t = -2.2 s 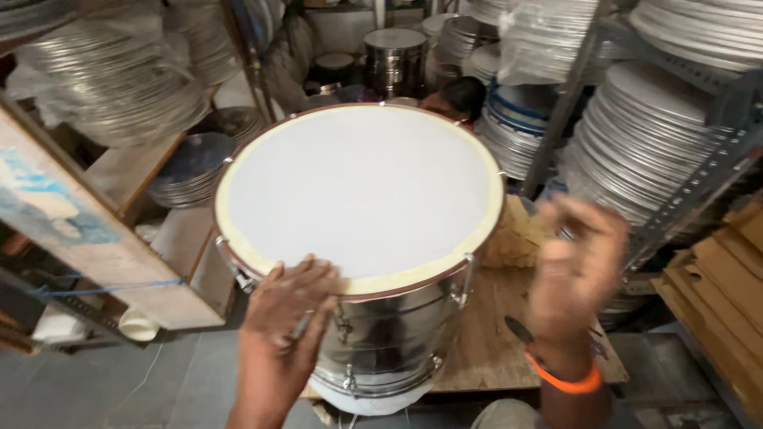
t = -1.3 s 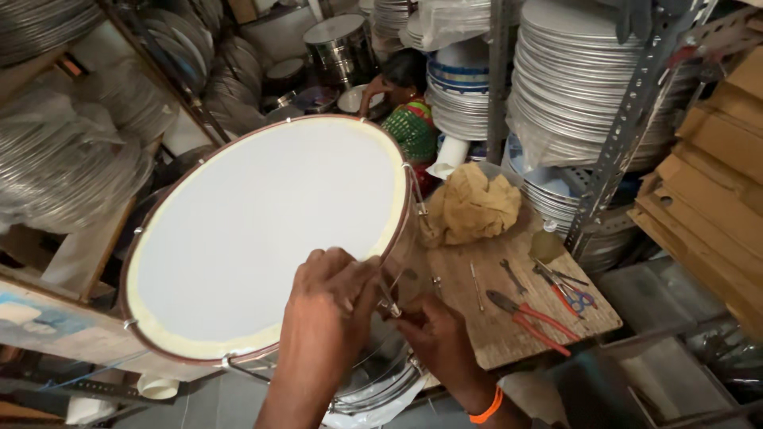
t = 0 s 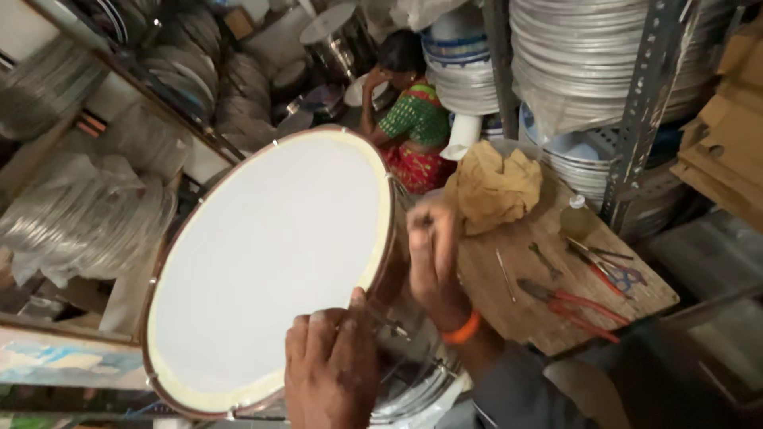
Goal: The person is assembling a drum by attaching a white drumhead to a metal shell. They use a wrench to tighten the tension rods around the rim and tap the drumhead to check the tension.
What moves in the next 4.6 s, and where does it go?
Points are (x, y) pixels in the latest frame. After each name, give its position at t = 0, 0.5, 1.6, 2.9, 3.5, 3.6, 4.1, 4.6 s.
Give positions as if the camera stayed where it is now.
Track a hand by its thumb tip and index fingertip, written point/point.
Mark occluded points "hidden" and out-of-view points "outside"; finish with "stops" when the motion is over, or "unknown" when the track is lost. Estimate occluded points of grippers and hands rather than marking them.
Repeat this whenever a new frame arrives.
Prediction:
metal drum with white drumhead: (292, 286) (282, 287) (272, 296) (254, 305) (260, 299) stops
small metal tuning wrench: hidden (419, 336) (414, 331) hidden hidden (412, 322) stops
left hand: (358, 320)/(358, 291) (362, 330)/(368, 289) (350, 324)/(357, 309) (336, 335)/(329, 335) (356, 325)/(358, 295) (356, 325)/(357, 294) (351, 324)/(359, 291) (356, 326)/(360, 288)
right hand: (418, 234)/(415, 222) (410, 357)/(427, 333) (413, 344)/(428, 319) (346, 257)/(362, 185) (422, 343)/(432, 321) (411, 346)/(425, 323) (421, 332)/(424, 310) (413, 340)/(424, 315)

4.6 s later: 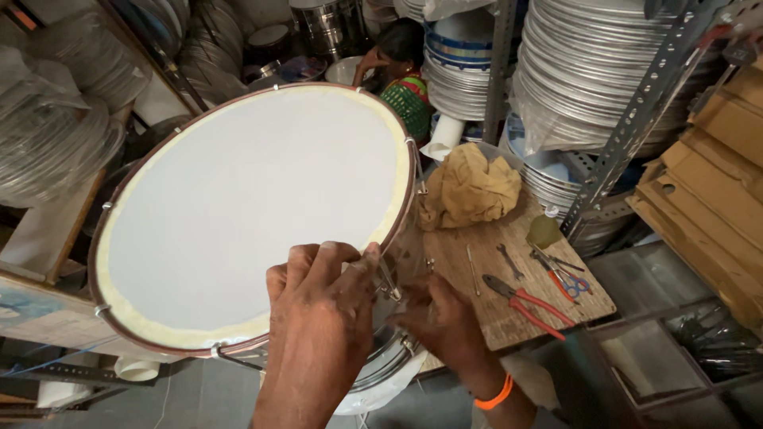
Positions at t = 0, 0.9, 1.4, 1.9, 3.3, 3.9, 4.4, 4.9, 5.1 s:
metal drum with white drumhead: (268, 241) (265, 242) (260, 261) (261, 272) (242, 260) (242, 281) (279, 261) (278, 272) (274, 272)
left hand: (364, 286)/(374, 248) (361, 290)/(375, 245) (365, 294)/(372, 250) (376, 302)/(377, 254) (369, 297)/(372, 249) (359, 339)/(346, 297) (292, 394)/(208, 365) (250, 393)/(201, 363) (165, 390)/(171, 345)
right hand: (397, 315)/(411, 292) (399, 303)/(407, 294) (411, 298)/(416, 287) (426, 283)/(429, 279) (413, 295)/(415, 289) (416, 287)/(417, 277) (422, 175)/(416, 173) (419, 192)/(422, 195) (417, 217)/(421, 216)

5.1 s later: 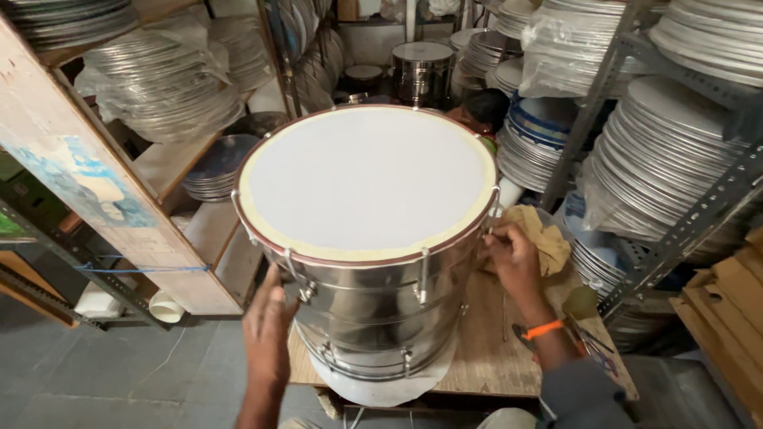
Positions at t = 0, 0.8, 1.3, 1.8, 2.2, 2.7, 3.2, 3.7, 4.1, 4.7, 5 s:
metal drum with white drumhead: (367, 238) (381, 232) (379, 214) (390, 211) (397, 214) (398, 196) (401, 197) (396, 198) (389, 197) (406, 199) (396, 200)
small metal tuning wrench: hidden (447, 311) (444, 307) (440, 302) (440, 299) (441, 295) (446, 298) (444, 300) (468, 288) (507, 269) hidden
left hand: (275, 289)/(276, 265) (240, 210)/(234, 190) (440, 260)/(456, 236) (443, 255)/(452, 244) (445, 227)/(457, 196) (539, 234)/(523, 166) (545, 238)/(530, 168) (543, 238)/(526, 173) (545, 238)/(527, 172) (416, 257)/(418, 239) (426, 258)/(422, 245)
right hand: (487, 238)/(490, 239) (431, 317)/(450, 303) (435, 304)/(446, 298) (427, 306)/(450, 307) (428, 314)/(448, 299) (435, 303)/(447, 299) (444, 303)/(451, 291) (441, 305)/(450, 304) (438, 303)/(450, 304) (500, 272)/(503, 263) (577, 288)/(599, 270)

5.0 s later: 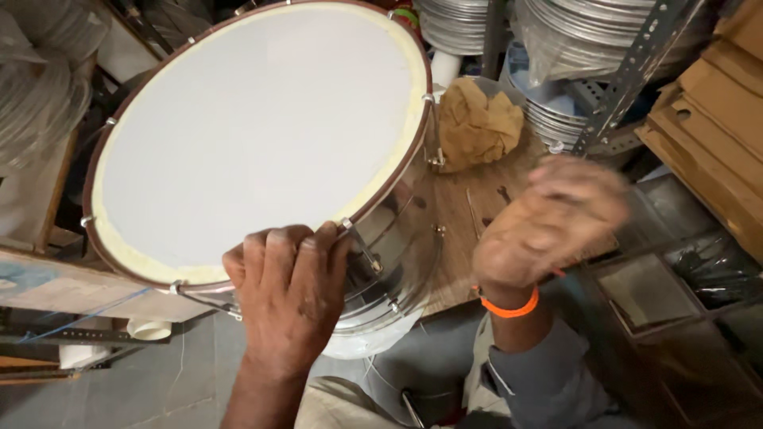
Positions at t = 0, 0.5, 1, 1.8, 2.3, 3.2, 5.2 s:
metal drum with white drumhead: (274, 176) (280, 175) (277, 177) (269, 184) (264, 187) (260, 185) (273, 217)
left hand: (345, 237)/(330, 226) (343, 236)/(336, 226) (440, 154)/(382, 72) (467, 169)/(417, 85) (473, 166)/(422, 83) (470, 162)/(413, 80) (141, 312)/(109, 293)
right hand: (541, 224)/(565, 186) (492, 189)/(502, 179) (373, 281)/(398, 269) (386, 281)/(403, 256) (395, 267)/(398, 257) (402, 265)/(400, 257) (359, 288)/(342, 268)

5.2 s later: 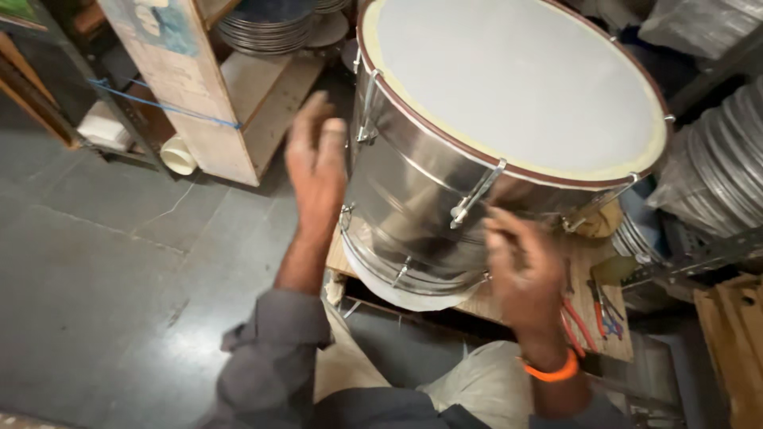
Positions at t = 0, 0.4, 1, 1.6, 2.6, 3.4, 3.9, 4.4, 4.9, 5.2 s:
metal drum with white drumhead: (489, 137) (474, 132) (489, 138) (475, 134) (461, 123) (492, 120) (501, 122) (517, 124) (510, 122) (510, 120)
small metal tuning wrench: (489, 211) (541, 218) (621, 228) hidden hidden hidden hidden (516, 245) (513, 245) (523, 243)
left hand: (333, 126)/(319, 95) (346, 93)/(298, 58) (392, 131)/(405, 150) (388, 133)/(397, 112) (380, 124)/(392, 112) (536, 179)/(563, 139) (575, 183)/(594, 163) (564, 197)/(589, 182) (572, 197)/(591, 181) (568, 194)/(581, 179)
right hand: (501, 234)/(503, 210) (666, 269)/(669, 254) (625, 246)/(625, 238) (323, 260)/(342, 258) (317, 252)/(336, 255) (539, 217)/(557, 213) (545, 225)/(562, 214) (505, 252)/(527, 253) (509, 250)/(511, 249) (511, 246)/(533, 245)

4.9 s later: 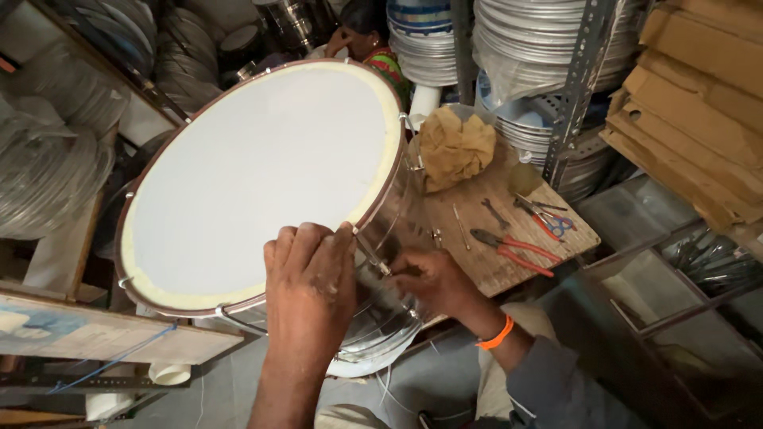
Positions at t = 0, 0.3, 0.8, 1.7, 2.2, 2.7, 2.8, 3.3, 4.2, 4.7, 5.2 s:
metal drum with white drumhead: (280, 212) (278, 210) (276, 211) (273, 214) (267, 209) (260, 213) (257, 212) (265, 220) (254, 233) (238, 232) (239, 258)
left hand: (351, 246)/(350, 226) (347, 246)/(340, 232) (348, 243)/(341, 234) (348, 247)/(338, 238) (341, 256)/(348, 222) (341, 259)/(344, 219) (339, 258)/(343, 218) (338, 254)/(336, 230) (337, 261)/(331, 229) (335, 260)/(330, 225) (350, 290)/(332, 247)
right hand: (389, 283)/(393, 276) (381, 286)/(397, 267) (381, 290)/(396, 269) (446, 212)/(448, 212) (394, 272)/(405, 255) (382, 280)/(396, 269) (384, 280)/(396, 271) (384, 285)/(400, 267) (377, 287)/(390, 264) (383, 277)/(391, 269) (401, 269)/(402, 258)

